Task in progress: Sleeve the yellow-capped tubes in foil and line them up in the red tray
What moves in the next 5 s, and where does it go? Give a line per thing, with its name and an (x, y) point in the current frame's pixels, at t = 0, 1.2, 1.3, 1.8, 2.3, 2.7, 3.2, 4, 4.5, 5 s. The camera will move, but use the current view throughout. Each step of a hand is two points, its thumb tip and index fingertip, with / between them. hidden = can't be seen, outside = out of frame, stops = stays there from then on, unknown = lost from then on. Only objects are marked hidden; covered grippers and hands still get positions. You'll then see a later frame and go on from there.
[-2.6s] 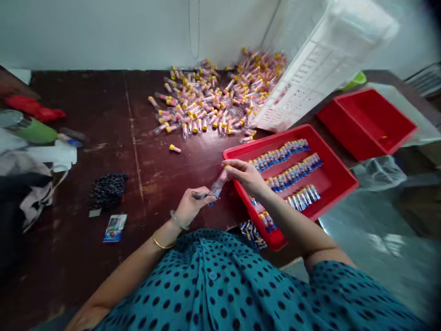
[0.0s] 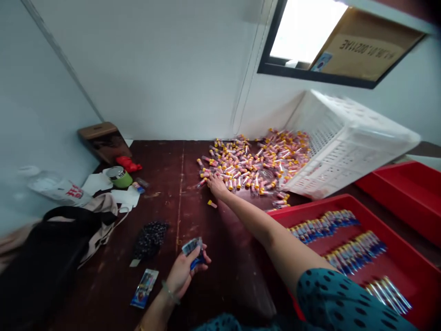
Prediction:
stack of blue foil sleeves: (194, 252) (212, 259) (213, 262) (223, 264) (229, 265) (243, 268) (259, 270) (261, 271) (254, 256) (245, 261)
yellow-capped pink tube: hidden (240, 252) (243, 257) (249, 252) (258, 256) (260, 264) (270, 278) (415, 289) (416, 295) (416, 295)
yellow-capped pink tube: hidden hidden hidden hidden hidden hidden hidden hidden (286, 273) (279, 246)
left hand: (203, 246)/(205, 247) (223, 256)/(221, 255) (225, 259)/(224, 257) (237, 266)/(232, 270) (247, 275)/(239, 275) (258, 272)/(255, 265) (275, 277)/(271, 269) (274, 274)/(269, 274) (274, 262)/(263, 258) (261, 269)/(256, 271)
right hand: (211, 184)/(207, 180) (244, 258)/(240, 246) (246, 255)/(242, 254) (250, 245)/(245, 242) (262, 242)/(258, 236) (265, 258)/(264, 258) (277, 276)/(273, 273) (403, 253)/(401, 254) (280, 262)/(278, 262) (286, 240)/(279, 234)

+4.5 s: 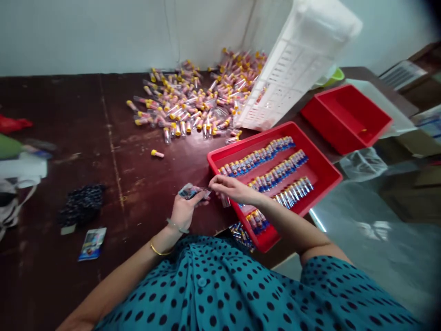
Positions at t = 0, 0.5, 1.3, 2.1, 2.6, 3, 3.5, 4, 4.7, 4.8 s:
stack of blue foil sleeves: (190, 192) (184, 198) (193, 199) (206, 194) (186, 199) (163, 196) (125, 203) (121, 200) (151, 204) (154, 203)
yellow-capped pink tube: (223, 197) (217, 177) (211, 193) (220, 196) (272, 188) (306, 183) stops
yellow-capped pink tube: hidden hidden hidden hidden hidden hidden hidden hidden (163, 187) (165, 174)
yellow-capped pink tube: hidden hidden hidden hidden hidden hidden (135, 132) (94, 152) stops
left hand: (208, 191)/(202, 191) (199, 200)/(195, 203) (208, 200)/(210, 198) (216, 194)/(218, 193) (197, 195)/(198, 193) (175, 190)/(176, 190) (138, 195)/(142, 196) (127, 194)/(130, 193) (165, 198)/(167, 202) (167, 199)/(167, 203)
right hand: (211, 189)/(212, 191) (218, 170)/(214, 167) (210, 192)/(212, 186) (227, 188)/(225, 185) unknown

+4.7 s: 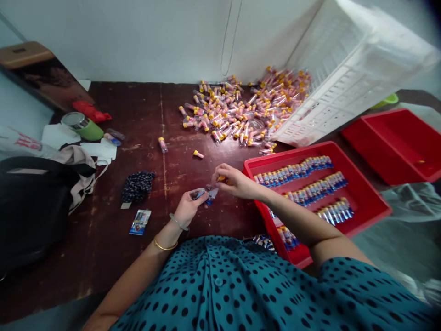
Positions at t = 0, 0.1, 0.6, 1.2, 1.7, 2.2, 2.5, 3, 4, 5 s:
stack of blue foil sleeves: (198, 195) (200, 195) (207, 195) (227, 198) (237, 197) (236, 202) (235, 202) (238, 200) (209, 196) (208, 194)
yellow-capped pink tube: (216, 182) (222, 171) (232, 182) (241, 198) (247, 202) (361, 174) (360, 200) (359, 204) stops
yellow-capped pink tube: hidden hidden (256, 189) hidden hidden hidden hidden (345, 179) (237, 174) (236, 181)
left hand: (211, 193)/(210, 196) (212, 193)/(209, 198) (223, 199)/(217, 199) (239, 200)/(239, 201) (250, 200)/(249, 197) (247, 197)/(244, 199) (246, 201)/(243, 201) (252, 201)/(246, 200) (219, 191)/(219, 192) (226, 199)/(219, 201)
right hand: (217, 183)/(215, 184) (227, 172)/(223, 168) (235, 172)/(228, 169) (246, 191)/(244, 191) (250, 202)/(248, 200) (347, 172)/(349, 168) (357, 180)/(355, 178) (340, 159)/(330, 170) (234, 176)/(236, 175) (243, 174)/(237, 170)

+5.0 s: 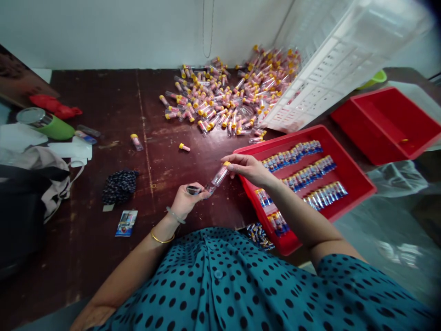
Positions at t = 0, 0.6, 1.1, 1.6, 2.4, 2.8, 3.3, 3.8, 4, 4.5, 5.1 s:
stack of blue foil sleeves: (194, 190) (208, 194) (221, 191) (208, 191) (175, 195) (168, 199) (170, 193) (188, 197) (189, 197) (198, 199) (206, 197)
yellow-capped pink tube: (220, 175) (222, 186) (228, 196) (359, 179) (345, 187) stops
yellow-capped pink tube: hidden hidden hidden hidden hidden hidden (197, 161) (205, 172) (204, 181) (211, 189) (218, 193)
yellow-capped pink tube: hidden hidden hidden hidden hidden hidden (207, 148) (218, 152) (216, 159) (217, 169) (223, 173)
left hand: (212, 194)/(206, 196) (221, 196)/(221, 194) (230, 192)/(231, 190) (217, 190)/(214, 188) (184, 189)/(185, 188) (177, 194)/(179, 195) (177, 189)/(180, 192) (202, 199)/(195, 197) (205, 201)/(198, 200) (213, 204)/(209, 204) (218, 196)/(218, 195)
right hand: (227, 167)/(222, 162) (226, 182)/(227, 180) (235, 194)/(234, 190) (356, 158)/(359, 154) (197, 123)/(199, 121) (204, 133)/(205, 126) (199, 158)/(202, 157) (210, 165)/(210, 162) (208, 172)/(207, 170) (214, 181)/(214, 177) (217, 183)/(223, 183)

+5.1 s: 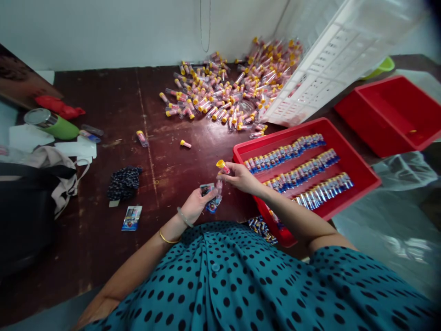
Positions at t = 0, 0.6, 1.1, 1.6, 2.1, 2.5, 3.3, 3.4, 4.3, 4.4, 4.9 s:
stack of blue foil sleeves: (207, 191) (199, 188) (197, 189) (201, 188) (200, 187) (200, 185) (210, 182) (211, 186) (226, 184) (227, 189) (227, 192)
yellow-capped pink tube: (218, 188) (236, 173) (238, 171) (226, 169) (233, 167) (224, 168) (225, 187) (226, 185) (260, 171) (295, 153) (363, 167)
yellow-capped pink tube: (223, 167) (242, 155) (247, 154) (241, 156) (246, 156) (246, 153) (241, 168) (245, 169) (270, 168) (305, 153) (371, 160)
left hand: (219, 190)/(219, 189) (215, 191)/(212, 182) (210, 188)/(209, 192) (215, 190)/(213, 191) (214, 187)/(210, 188) (215, 186)/(211, 185) (221, 181)/(227, 182) (225, 187)/(227, 186) (236, 181)/(237, 180) (240, 185)/(238, 186) (238, 193)/(233, 190)
right hand: (217, 178)/(223, 177) (229, 166)/(230, 166) (233, 161)/(234, 165) (229, 158)/(229, 156) (233, 162)/(233, 165) (233, 161)/(232, 159) (229, 178)/(229, 179) (231, 177)/(230, 178) (258, 170)/(253, 165) (292, 154)/(289, 148) (364, 150)/(362, 149)

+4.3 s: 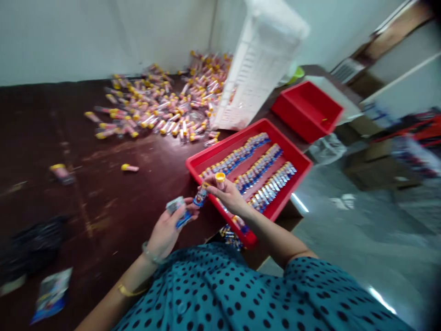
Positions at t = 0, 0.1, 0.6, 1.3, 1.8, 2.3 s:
stack of blue foil sleeves: (178, 211) (181, 215) (184, 217) (156, 212) (150, 220) (147, 222)
yellow-capped pink tube: (201, 195) (236, 164) (297, 159) (283, 176) stops
yellow-capped pink tube: (220, 181) (250, 159) (301, 151) (179, 200) (165, 205) (174, 198)
left hand: (188, 205)/(192, 201) (194, 208)/(196, 206) (196, 215)/(192, 211) (173, 208)/(169, 207) (165, 214)/(167, 215) (163, 218)/(166, 217)
right hand: (209, 187)/(205, 181) (239, 161)/(236, 155) (295, 145)/(294, 143) (177, 209)/(180, 204) (169, 202)/(161, 197) (162, 213)/(168, 206)

